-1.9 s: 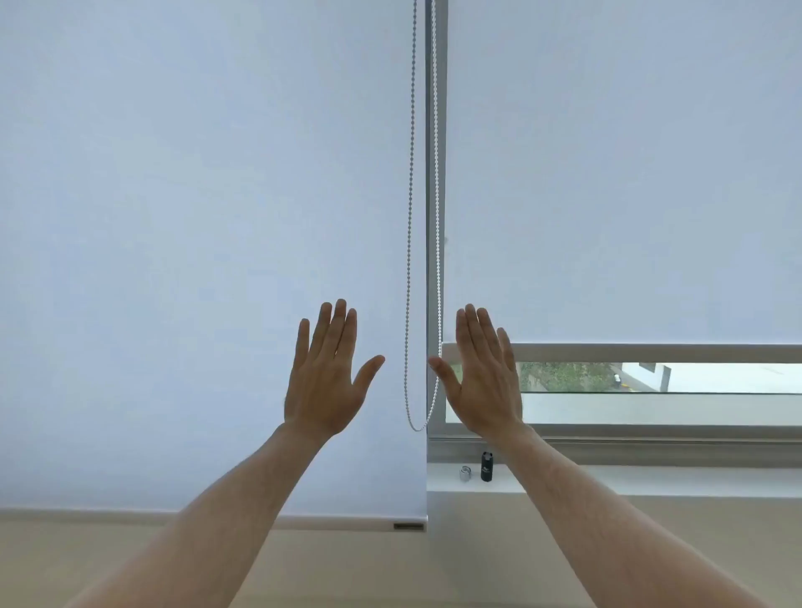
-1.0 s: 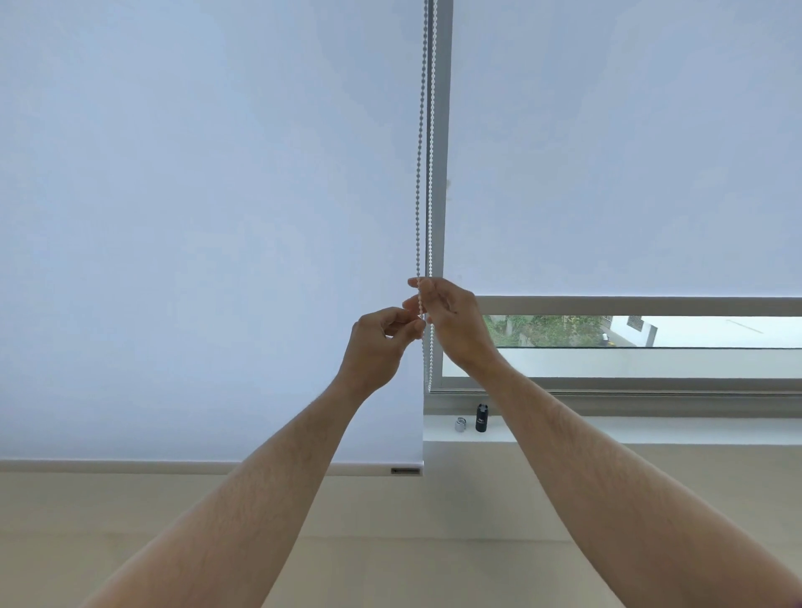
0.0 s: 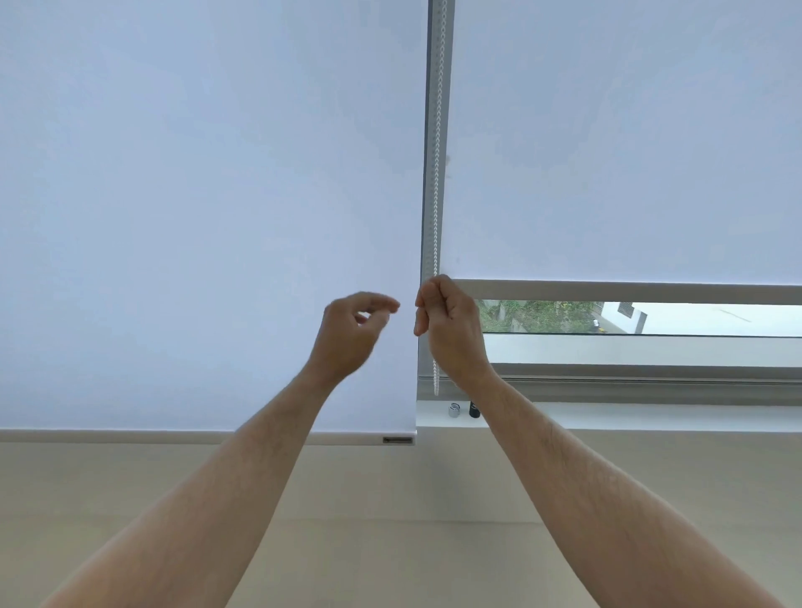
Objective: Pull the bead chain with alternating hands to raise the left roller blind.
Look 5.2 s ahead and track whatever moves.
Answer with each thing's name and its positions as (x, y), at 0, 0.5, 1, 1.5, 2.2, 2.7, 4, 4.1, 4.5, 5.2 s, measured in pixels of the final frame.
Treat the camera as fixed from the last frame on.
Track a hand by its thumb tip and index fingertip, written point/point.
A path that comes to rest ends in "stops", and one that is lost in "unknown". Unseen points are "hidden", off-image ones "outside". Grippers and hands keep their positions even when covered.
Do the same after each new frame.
white bead chain: (437, 207) (428, 208) (415, 200) (421, 190) (431, 181) (431, 186) (418, 173) (421, 171) (424, 160) (443, 124)
white roller blind: (211, 219) (221, 202) (212, 182) (203, 165) (216, 137) (208, 130) (197, 80) (196, 75) (180, 38) outside
left hand: (387, 308)/(402, 303) (427, 273)/(432, 272) (421, 313)/(427, 314) (423, 367)/(426, 369) (432, 262)/(441, 263) (421, 317)/(426, 328) (424, 249)/(429, 252) (423, 256)/(427, 262) (427, 286)/(431, 292) (434, 322)/(436, 323)
right hand: (430, 293)/(421, 310) (429, 355)/(420, 372) (447, 301)/(419, 307) (430, 223)/(414, 244) (425, 337)/(416, 359) (444, 268)/(416, 274) (411, 311)/(399, 338) (410, 317)/(397, 344) (451, 239)/(423, 282) (451, 161)/(435, 179)

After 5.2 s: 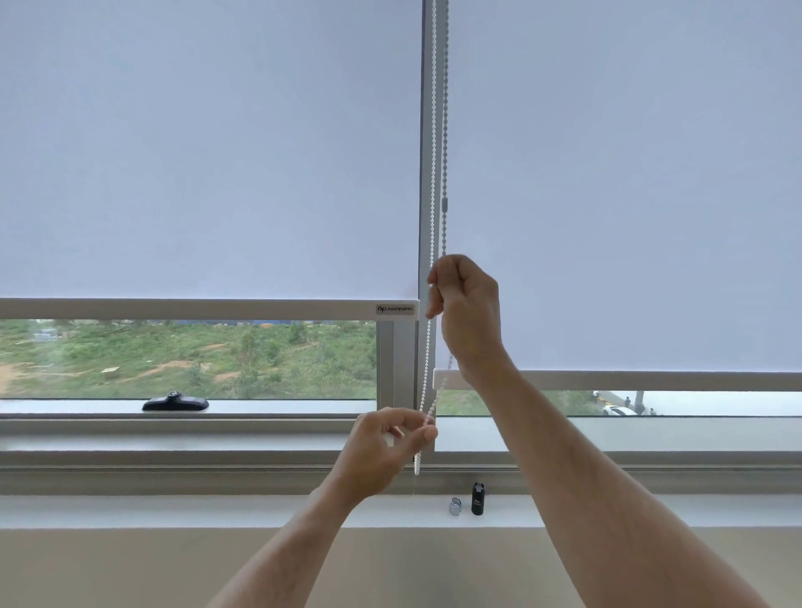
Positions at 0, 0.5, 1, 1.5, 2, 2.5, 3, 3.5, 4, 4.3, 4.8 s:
white bead chain: (435, 238) (423, 227) (424, 217) (435, 203) (436, 192) (430, 184) (428, 154) (429, 124) (431, 98) (427, 98) (423, 88)
white roller blind: (209, 158) (199, 109) (185, 67) (170, 23) outside outside outside outside outside outside outside
left hand: (432, 421)/(434, 420) (424, 292)/(431, 289) (427, 304)/(430, 315) (440, 367)/(440, 378) (407, 293)/(422, 306) (431, 195)/(445, 207) (433, 255)/(445, 264) (440, 335)/(447, 347) (407, 253)/(427, 268) (427, 129)/(449, 149) (426, 184)/(440, 208)
right hand: (443, 270)/(429, 287) (429, 337)/(417, 358) (447, 340)/(416, 350) (438, 186)/(415, 198) (446, 218)/(429, 241) (421, 316)/(411, 337) (488, 193)/(439, 228) (436, 129)/(414, 152) (434, 205)/(422, 230) (421, 265)/(409, 291) (481, 234)/(420, 261)

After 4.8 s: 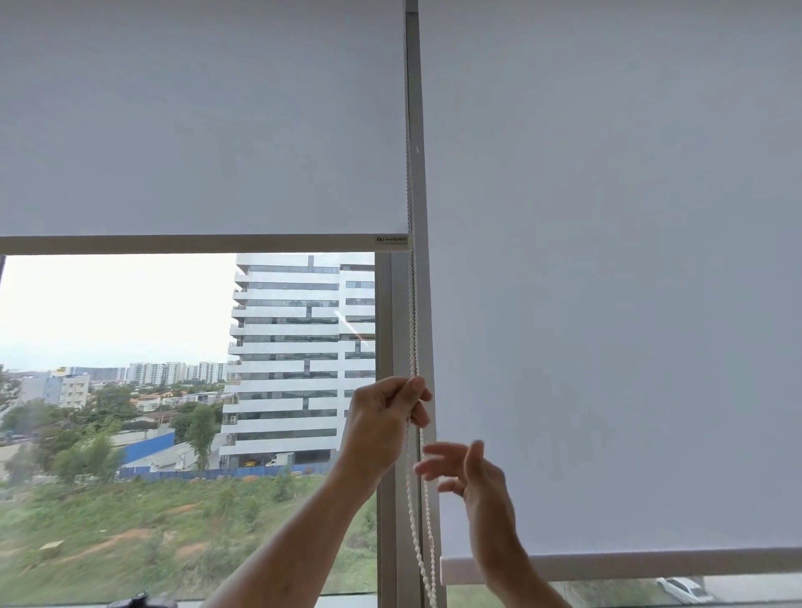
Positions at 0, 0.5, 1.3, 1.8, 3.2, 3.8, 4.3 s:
white bead chain: (414, 313) (421, 310) (417, 277) (416, 275) (423, 240) (424, 231) (426, 222)
white roller blind: (203, 125) (196, 115) (201, 71) (189, 58) outside outside outside
left hand: (420, 383)/(433, 404) (436, 437)/(445, 460) (416, 258)/(430, 281) (430, 290)/(443, 309) (418, 240)/(425, 254) (434, 281)/(439, 298) (445, 347)/(448, 368)
right hand: (470, 428)/(418, 450) (420, 299)/(397, 311) (428, 378)/(413, 398) (458, 340)/(420, 376) (431, 333)/(415, 357) (456, 298)/(428, 311) (439, 249)/(418, 250)

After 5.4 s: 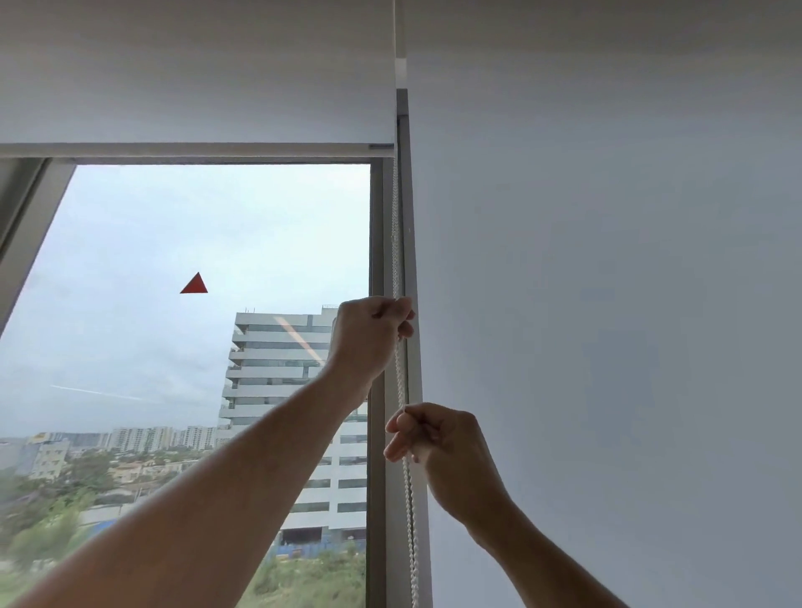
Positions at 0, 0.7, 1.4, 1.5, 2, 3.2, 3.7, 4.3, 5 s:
white bead chain: (400, 313) (416, 279) (413, 265) (411, 258) (413, 251) (404, 256) (406, 267) (399, 375) (400, 529)
white roller blind: (197, 79) (159, 28) outside outside outside outside outside hidden hidden
left hand: (406, 298)/(415, 316) (448, 355)/(455, 385) (387, 246)/(408, 284) (399, 233)/(417, 268) (424, 267)/(432, 294) (384, 278)/(409, 314) (413, 285)/(418, 297) (412, 404)/(407, 392) outside
right hand: (398, 417)/(383, 432) (422, 255)/(400, 280) (419, 299)/(394, 335) (416, 313)/(390, 350) (445, 292)/(404, 340) (417, 280)/(393, 306) (405, 332)/(388, 363) (389, 439)/(387, 456) outside

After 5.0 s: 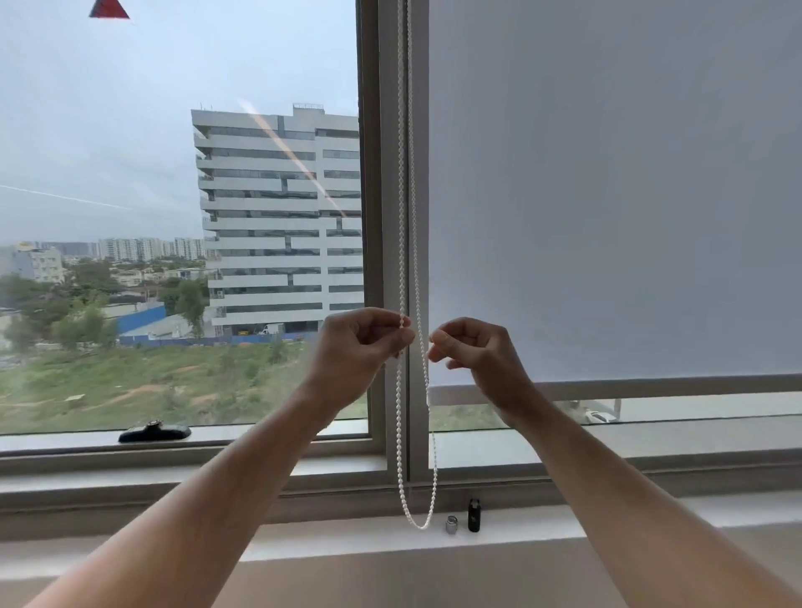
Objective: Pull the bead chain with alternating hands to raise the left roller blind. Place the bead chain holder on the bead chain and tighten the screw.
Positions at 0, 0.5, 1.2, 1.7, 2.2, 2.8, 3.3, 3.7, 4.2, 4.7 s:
white bead chain: (409, 270) (433, 304) (422, 351) (418, 356) (412, 360) (418, 362) (416, 358) (418, 357) (421, 354) (425, 361)
black bead chain holder: (474, 515) (474, 515) (477, 516) (473, 512) (435, 515) (418, 511) (417, 502) (417, 493) (409, 483) (406, 483)
left hand: (411, 346)/(411, 332) (442, 475)/(442, 472) (450, 515)/(451, 511) (424, 508)/(434, 500) (426, 506)/(431, 495) (436, 514)/(429, 485) (432, 515)/(421, 476) (432, 510)/(421, 475) (422, 498)/(409, 458) (415, 499)/(397, 463)
right hand: (432, 340)/(428, 348) (455, 443)/(454, 448) (476, 519)/(483, 503) (465, 520)/(467, 515) (425, 525)/(425, 523) (411, 525)/(407, 513) (413, 517)/(412, 503) (414, 508)/(414, 492) (427, 516)/(431, 498) (464, 534)/(468, 529)

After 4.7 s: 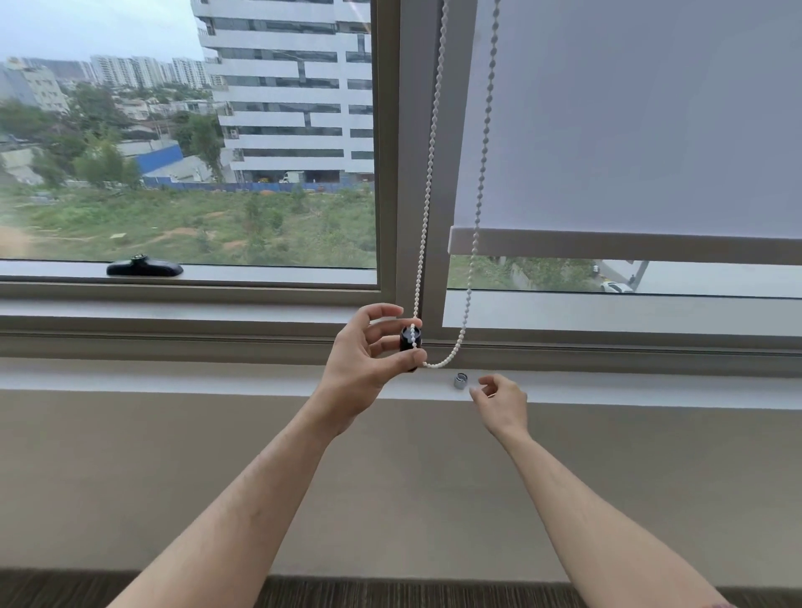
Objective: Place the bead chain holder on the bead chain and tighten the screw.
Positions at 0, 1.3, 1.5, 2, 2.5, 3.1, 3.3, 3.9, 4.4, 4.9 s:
white bead chain: (451, 188) (446, 185) (456, 179) (457, 170) (456, 162) (459, 157) (462, 155) (475, 153) (484, 145) (481, 147)
small silver screw cap: (460, 380) (438, 320) (436, 314) (425, 317) (419, 310) (416, 316) (416, 316) (419, 321) (416, 311) (412, 318)
left hand: (422, 359)/(402, 318) (424, 358)/(405, 322) (429, 358)/(410, 322) (433, 350)/(418, 320) (430, 347)/(413, 316) stops
right hand: (473, 389)/(477, 384) (426, 331)/(434, 312) (429, 321)/(429, 303) (430, 326)/(419, 304) (427, 330)/(417, 312) (421, 323)/(413, 309) (424, 323)/(415, 311) (428, 321)/(419, 313) (430, 315)/(422, 307) (422, 323)/(418, 320)

